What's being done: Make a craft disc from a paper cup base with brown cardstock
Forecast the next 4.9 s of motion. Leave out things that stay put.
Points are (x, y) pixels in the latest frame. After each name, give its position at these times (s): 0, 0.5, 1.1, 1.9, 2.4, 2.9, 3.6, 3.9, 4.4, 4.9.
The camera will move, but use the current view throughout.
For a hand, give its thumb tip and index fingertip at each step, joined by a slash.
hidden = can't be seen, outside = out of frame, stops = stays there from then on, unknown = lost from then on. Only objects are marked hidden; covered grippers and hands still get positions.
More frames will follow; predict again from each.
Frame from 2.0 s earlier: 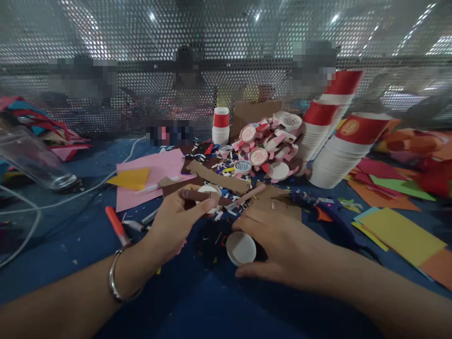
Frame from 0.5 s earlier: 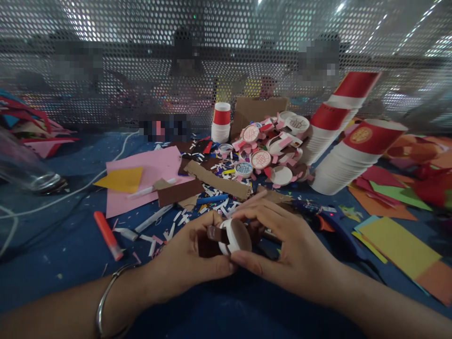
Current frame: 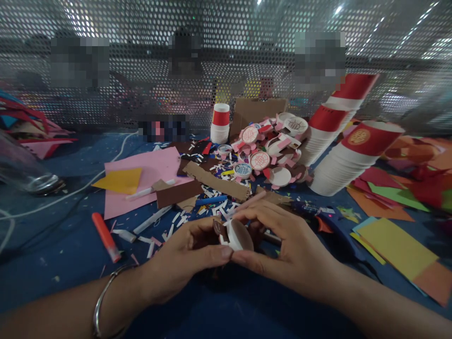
white paper cup base: (239, 237) (236, 235) (230, 229) (230, 229) (234, 230) (233, 229) (234, 237) (234, 235) (231, 228) (232, 233)
left hand: (237, 250)/(237, 243) (234, 241)/(227, 236) (236, 236)/(234, 221) (237, 242)/(237, 215) (239, 245)/(242, 216) (235, 231)/(238, 226) (235, 231)/(242, 239) (236, 229)/(240, 241) (230, 222)/(238, 227) (229, 223)/(239, 237)
right hand: (233, 255)/(236, 230) (229, 254)/(230, 224) (239, 241)/(235, 241) (239, 241)/(237, 247) (243, 236)/(242, 246) (241, 234)/(236, 239) (240, 242)/(236, 243) (240, 239)/(236, 241) (240, 236)/(231, 239) (240, 240)/(231, 243)

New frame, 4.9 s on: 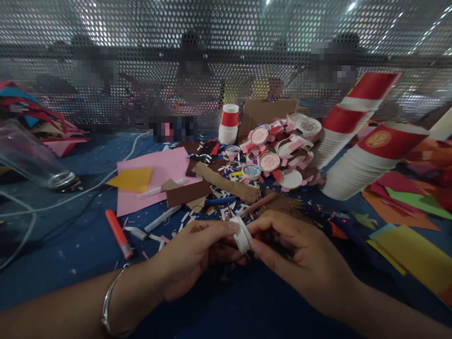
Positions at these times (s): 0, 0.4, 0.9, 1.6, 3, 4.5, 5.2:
white paper cup base: (244, 234) (242, 228) (242, 229) (242, 227) (239, 221) (237, 223) (241, 227)
white paper cup base with brown cardstock strip: (239, 236) (237, 230) (237, 232) (237, 229) (232, 225) (234, 231) (238, 234)
left hand: (241, 224)/(250, 238) (239, 221)/(250, 225) (238, 221)/(247, 224) (241, 221)/(249, 218) (249, 242)/(244, 205) (237, 235)/(240, 241) (251, 236)/(237, 243)
right hand: (253, 241)/(244, 244) (254, 239)/(244, 239) (254, 240)/(243, 240) (257, 238)/(242, 238) (256, 245)/(246, 247) (256, 232)/(248, 223) (255, 230)/(249, 220)

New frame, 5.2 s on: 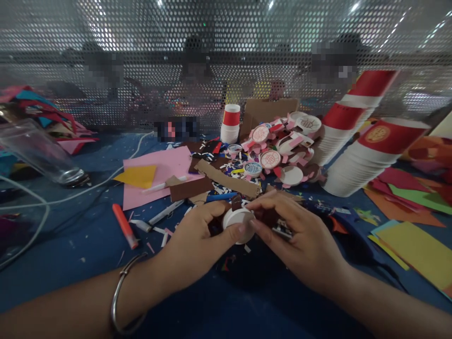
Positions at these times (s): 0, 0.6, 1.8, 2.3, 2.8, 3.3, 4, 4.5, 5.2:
white paper cup base: (240, 218) (244, 222) (249, 235) (245, 224) (250, 229) (250, 233) (251, 236) stops
white paper cup base with brown cardstock strip: (237, 224) (242, 229) (239, 238) (236, 225) (242, 231) (242, 236) (244, 238) stops
left hand: (250, 225)/(237, 233) (251, 233)/(246, 233) (260, 258)/(244, 226) (241, 238)/(255, 209) (238, 245)/(256, 215) (243, 249)/(255, 221) (246, 249)/(257, 226) (247, 254)/(259, 226) (246, 253)/(259, 229)
right hand: (254, 221)/(248, 211) (260, 221)/(252, 214) (260, 228)/(249, 221) (255, 226)/(256, 237) (254, 234)/(266, 242) (253, 234)/(263, 243) (253, 237)/(264, 245) (251, 239)/(263, 247) (248, 243)/(263, 245)

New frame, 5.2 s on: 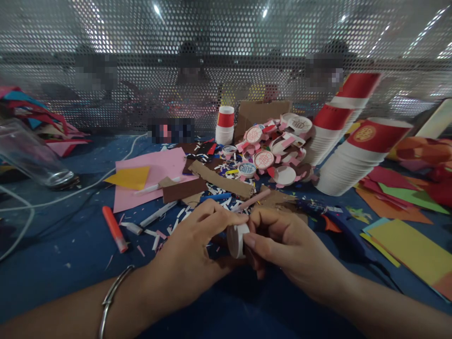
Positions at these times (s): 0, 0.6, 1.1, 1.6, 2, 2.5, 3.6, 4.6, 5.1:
white paper cup base: (242, 238) (241, 238) (238, 225) (242, 225) (244, 223) (244, 221) (241, 225) (233, 214) (234, 219)
white paper cup base with brown cardstock strip: (235, 240) (234, 240) (233, 227) (236, 227) (239, 224) (238, 222) (234, 226) (225, 215) (229, 221)
left hand: (239, 254)/(251, 228) (239, 252)/(249, 226) (240, 243)/(248, 213) (232, 244)/(251, 206) (241, 232)/(254, 202) (243, 240)/(252, 212) (252, 249)/(247, 210) (242, 222)/(237, 200) (247, 232)/(236, 205)
right hand: (238, 243)/(254, 245) (237, 240)/(253, 242) (238, 235)/(250, 238) (238, 236)/(251, 238) (239, 236)/(253, 240) (240, 241)/(253, 240) (245, 224)/(251, 235) (239, 233)/(243, 236) (241, 233)/(247, 239)

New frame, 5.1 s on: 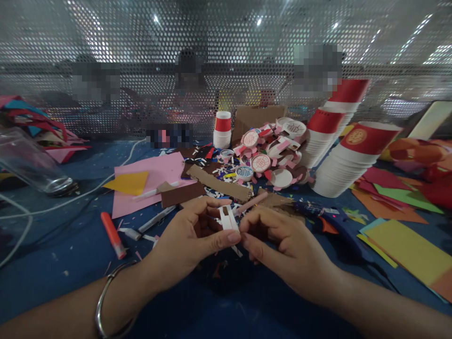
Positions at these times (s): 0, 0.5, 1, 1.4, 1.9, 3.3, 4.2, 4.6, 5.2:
white paper cup base: (232, 223) (233, 225) (231, 224) (230, 223) (235, 226) (232, 223) (228, 210) (231, 214) (230, 210)
white paper cup base with brown cardstock strip: (226, 225) (228, 228) (226, 226) (225, 225) (230, 228) (228, 226) (224, 216) stops
left hand: (243, 236)/(234, 209) (240, 221)/(232, 223) (237, 215)/(231, 217) (237, 213)/(232, 220) (238, 215)/(236, 226) (236, 213)/(237, 221) (226, 204)/(228, 202) (229, 212)/(228, 201) (226, 206)/(229, 200)
right hand: (238, 237)/(244, 242) (238, 234)/(244, 240) (234, 240)/(237, 234) (237, 235)/(241, 238) (238, 235)/(246, 240) (236, 237)/(241, 233) (238, 226)/(242, 220) (236, 238)/(241, 220) (239, 240)/(243, 219)

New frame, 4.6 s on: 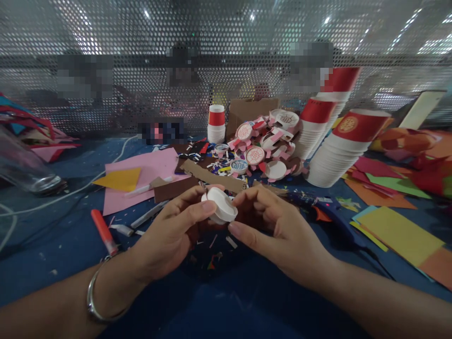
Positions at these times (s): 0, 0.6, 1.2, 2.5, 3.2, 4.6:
white paper cup base: (222, 204) (221, 200) (220, 199) (216, 193) (216, 195) (219, 197)
white paper cup base with brown cardstock strip: (218, 211) (217, 208) (215, 205) (213, 200) (214, 202) (216, 205)
left hand: (219, 201)/(219, 192) (216, 195)/(220, 190) (212, 189)/(220, 192) (217, 194)/(215, 186) (216, 194)/(216, 191) (227, 213)/(217, 189)
right hand: (227, 228)/(232, 210) (229, 229)/(234, 209) (233, 217)/(238, 210) (234, 212)/(241, 210) (231, 218)/(236, 209) (238, 209)/(240, 208)

